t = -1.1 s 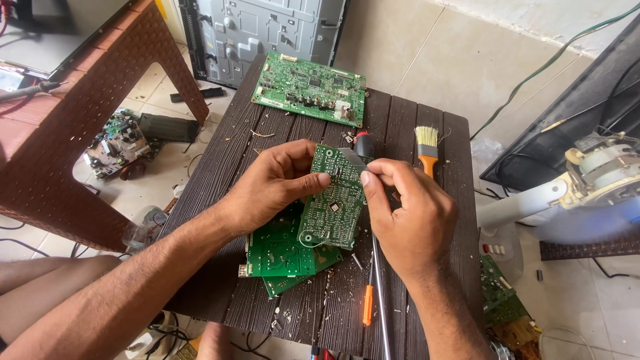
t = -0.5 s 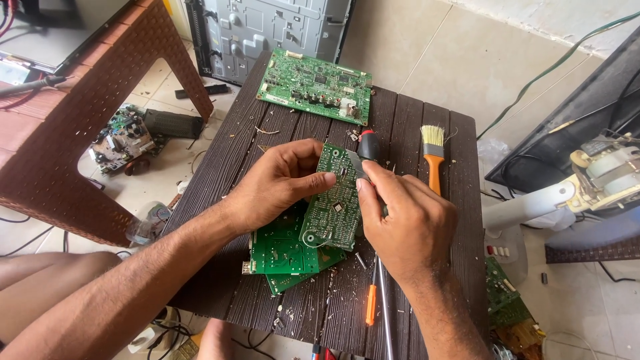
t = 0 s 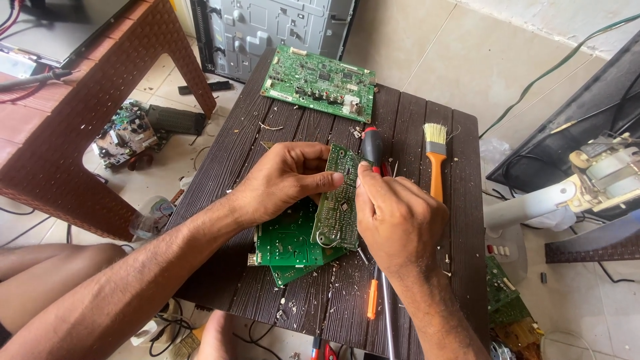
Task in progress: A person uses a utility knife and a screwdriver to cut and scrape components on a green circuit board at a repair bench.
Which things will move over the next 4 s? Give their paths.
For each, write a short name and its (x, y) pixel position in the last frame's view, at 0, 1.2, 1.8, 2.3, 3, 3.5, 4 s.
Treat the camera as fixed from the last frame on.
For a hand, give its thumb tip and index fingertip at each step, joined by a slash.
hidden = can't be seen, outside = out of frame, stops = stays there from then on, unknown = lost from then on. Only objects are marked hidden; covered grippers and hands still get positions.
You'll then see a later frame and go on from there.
left hand: (334, 182)/(337, 173) (334, 174)/(339, 168) (333, 167)/(344, 156) (334, 168)/(345, 156) (336, 169)/(344, 158) (333, 169)/(343, 157) (334, 170)/(341, 163)
right hand: (367, 177)/(360, 168) (385, 163)/(385, 156) (378, 167)/(373, 148) (377, 168)/(374, 149) (384, 162)/(382, 144) (374, 170)/(371, 153) (379, 165)/(376, 148)

